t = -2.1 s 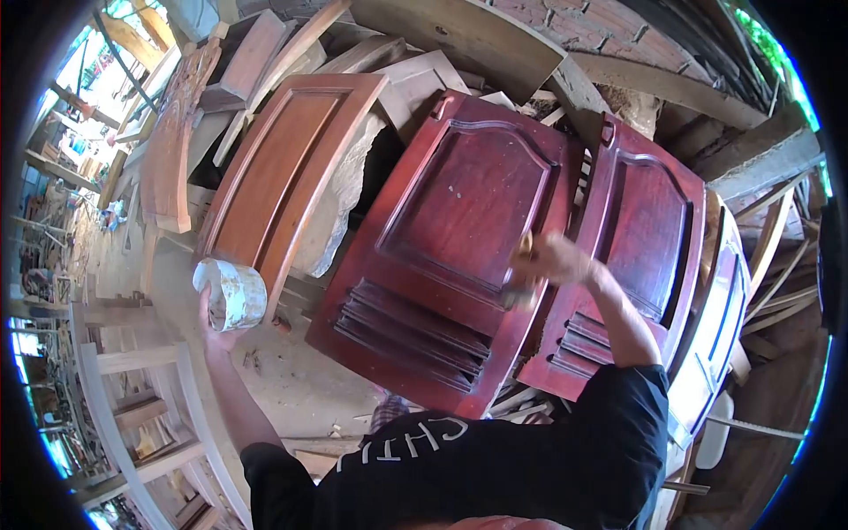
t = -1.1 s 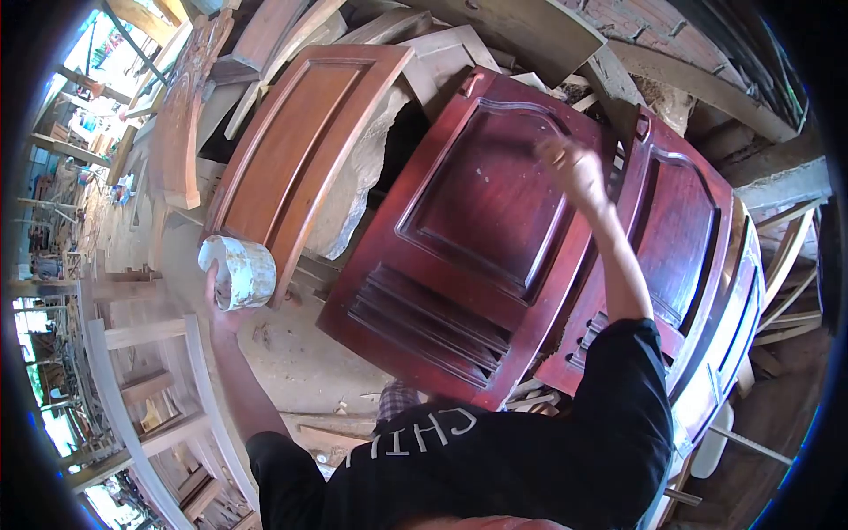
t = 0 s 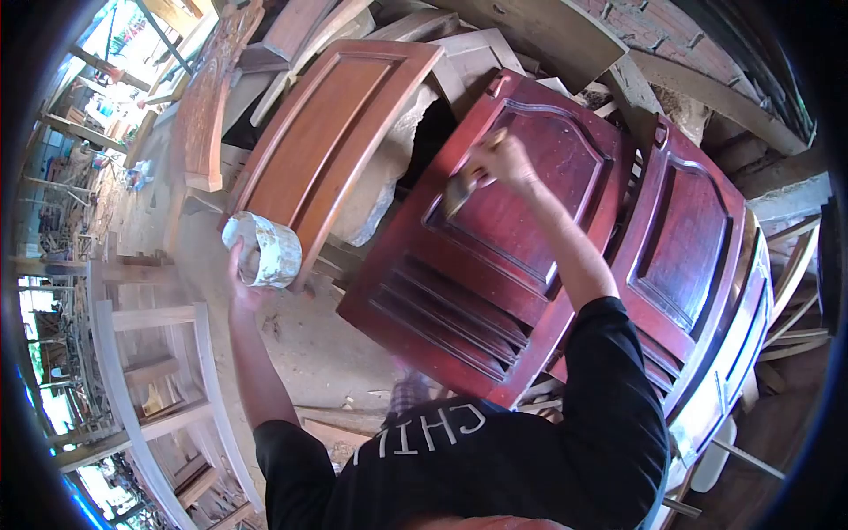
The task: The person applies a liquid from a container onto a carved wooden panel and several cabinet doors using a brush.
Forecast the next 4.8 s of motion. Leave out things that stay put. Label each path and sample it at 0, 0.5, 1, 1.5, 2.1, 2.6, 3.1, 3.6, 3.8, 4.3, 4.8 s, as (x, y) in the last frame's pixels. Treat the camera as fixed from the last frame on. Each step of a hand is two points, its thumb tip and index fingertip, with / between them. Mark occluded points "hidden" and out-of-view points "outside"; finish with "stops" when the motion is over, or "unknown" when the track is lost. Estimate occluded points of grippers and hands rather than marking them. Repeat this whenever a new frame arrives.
wooden-handled paintbrush: (469, 176) (472, 164) (447, 174) (528, 72) (530, 73) (533, 88) (589, 112) (561, 91) (539, 87) (552, 72) (630, 126)
left hand: (235, 241)/(262, 230) (233, 242)/(262, 234) (234, 237)/(265, 230) (234, 239)/(262, 231) (236, 241)/(258, 231) (250, 258)/(247, 238) (237, 241)/(259, 233) stops
right hand: (472, 144)/(473, 152) (487, 141)/(483, 145) (455, 151)/(453, 154) (543, 52)/(546, 55) (547, 55)/(550, 61) (548, 70)/(550, 75) (610, 96)/(610, 104) (560, 78)/(562, 84) (555, 75)/(552, 83) (560, 63)/(564, 64) (642, 108)/(641, 118)

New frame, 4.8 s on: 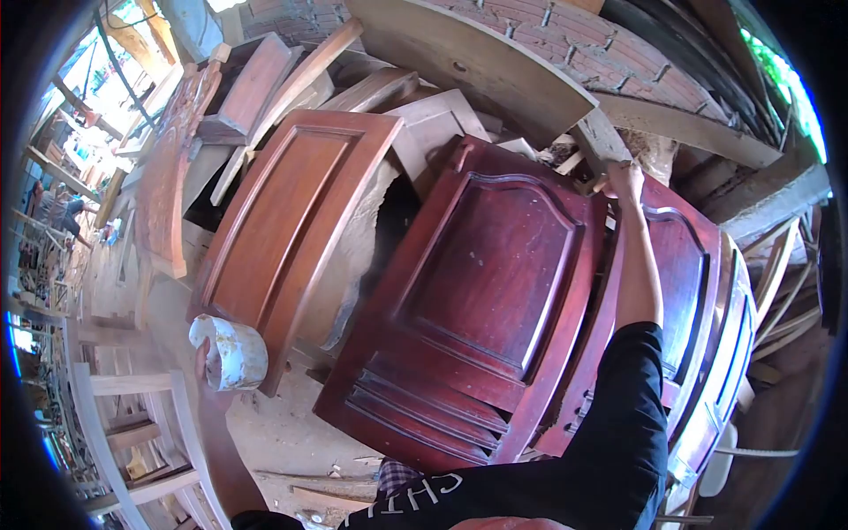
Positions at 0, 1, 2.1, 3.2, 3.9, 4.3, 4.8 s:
stained white plastic container: (231, 354) (230, 348) (228, 353) (229, 347) (416, 438) (423, 445) (420, 443)
wooden-handled paintbrush: (600, 184) (575, 330) (361, 462) (414, 509) (633, 443) (678, 436) (629, 412)
left hand: (199, 342)/(222, 328) (203, 340)/(232, 335) (197, 362)/(231, 341) (198, 356)/(232, 336) (384, 442)/(402, 413) (396, 449)/(407, 417) (398, 447)/(411, 418)
right hand: (612, 163)/(611, 173) (570, 359)/(572, 346) (351, 453)/(356, 447) (425, 520)/(429, 510) (638, 438)/(640, 437) (687, 433)/(684, 435) (637, 417)/(639, 415)

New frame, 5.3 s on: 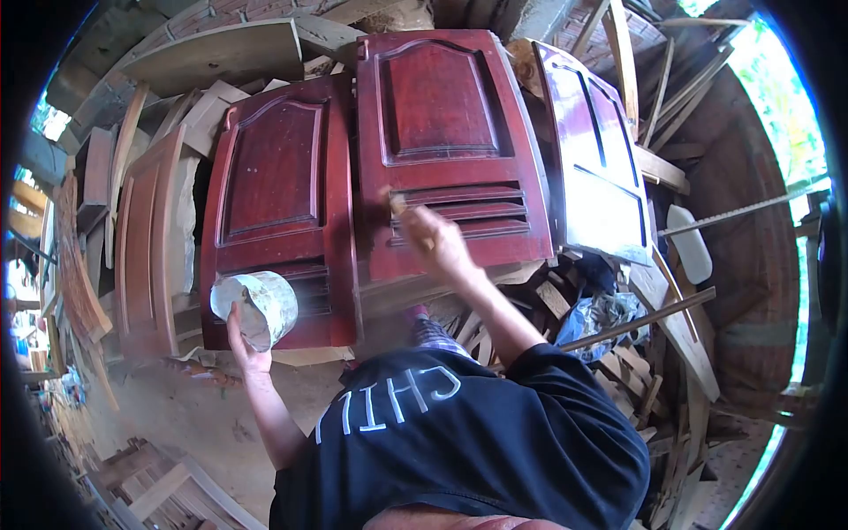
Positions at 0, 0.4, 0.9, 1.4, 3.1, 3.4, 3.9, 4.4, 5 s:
wooden-handled paintbrush: (405, 215) (572, 225) (535, 143) (550, 187) (508, 90) (501, 103) (399, 139) (364, 54) (369, 28)
right hand: (420, 227)/(416, 212) (574, 225)/(572, 225) (537, 139)/(538, 136) (558, 197)/(559, 193) (508, 87)/(511, 92) (494, 83)/(497, 85) (402, 137)/(395, 139) (372, 36)/(371, 39) (376, 17)/(377, 18)

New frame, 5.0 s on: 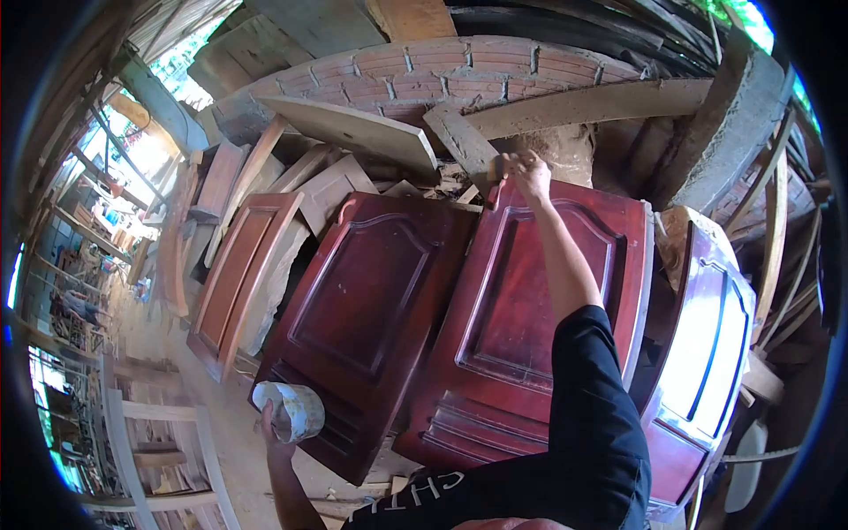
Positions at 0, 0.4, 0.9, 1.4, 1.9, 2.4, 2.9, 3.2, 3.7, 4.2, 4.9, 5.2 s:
stained white plastic container: (290, 412) (290, 413) (288, 412) (289, 410) (290, 406) (291, 404) (290, 405) (290, 405) (290, 407) (296, 404) (417, 457) (441, 454)
wooden-handled paintbrush: (506, 168) (630, 196) (522, 187) (640, 195) (629, 308) (554, 513) (582, 454) (466, 487) (430, 386) (512, 471) (576, 518) outside
left hand: (263, 404)/(279, 392) (264, 407)/(278, 395) (264, 404)/(281, 392) (266, 402)/(284, 392) (268, 405)/(280, 391) (265, 403)/(281, 389) (264, 406)/(279, 390) (264, 408)/(281, 391) (266, 410)/(281, 392) (272, 405)/(283, 389) (400, 452)/(420, 431) (429, 451)/(442, 427)
right hand: (517, 157)/(519, 157) (639, 171)/(640, 174) (534, 177)/(532, 178) (644, 202)/(646, 196) (625, 328)/(627, 317) (551, 505)/(555, 504) (578, 469)/(580, 467) (458, 482)/(463, 480) (424, 395)/(426, 384) (536, 472)/(533, 469) outside/(590, 526) outside

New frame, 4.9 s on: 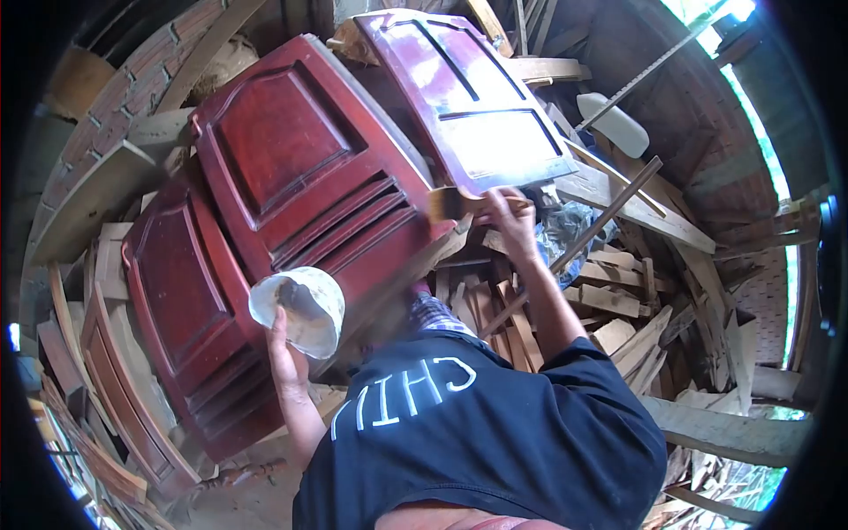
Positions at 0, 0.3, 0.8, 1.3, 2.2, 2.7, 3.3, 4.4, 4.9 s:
stained white plastic container: (298, 310) (304, 283) (324, 235) (314, 242) (314, 246) (312, 245) (320, 237) (320, 242) (318, 253)
wooden-handled paintbrush: (464, 204) (587, 174) (573, 141) (528, 119) (552, 99) (537, 140) (464, 112) (447, 102) (389, 13)
left hand: (275, 314)/(279, 293) (284, 282)/(285, 268) (305, 223)/(310, 222) (292, 227)/(299, 229) (296, 224)/(292, 232) (291, 227)/(296, 229) (299, 223)/(308, 218) (296, 231)/(305, 231) (290, 246)/(297, 251)
right hand: (493, 194)/(486, 196) (587, 158)/(587, 162) (570, 134)/(568, 138) (538, 114)/(537, 116) (555, 100)/(557, 106) (529, 115)/(529, 125) (472, 112)/(471, 111) (453, 89)/(453, 91) (392, 8)/(392, 10)

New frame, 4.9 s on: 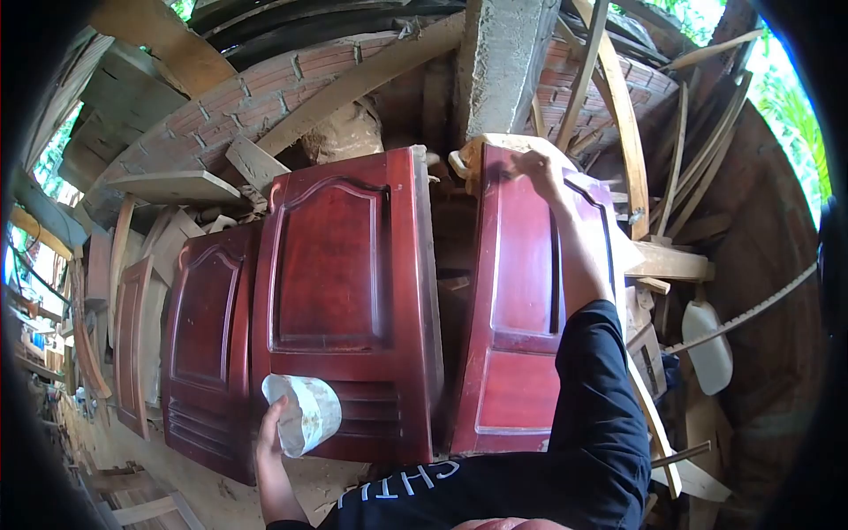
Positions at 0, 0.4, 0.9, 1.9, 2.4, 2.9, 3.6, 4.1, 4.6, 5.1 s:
wooden-handled paintbrush: (514, 167) (558, 152) (588, 178) (576, 171) (528, 192) (561, 179) (615, 186) (616, 187) (626, 275) (635, 275)
right hand: (520, 161)/(520, 162) (551, 145)/(553, 148) (599, 167)/(601, 168) (573, 168)/(572, 175) (548, 171)/(546, 179) (577, 174)/(575, 180) (618, 180)/(622, 183) (621, 185)/(622, 187) (633, 283)/(635, 276) (636, 275)/(633, 278)

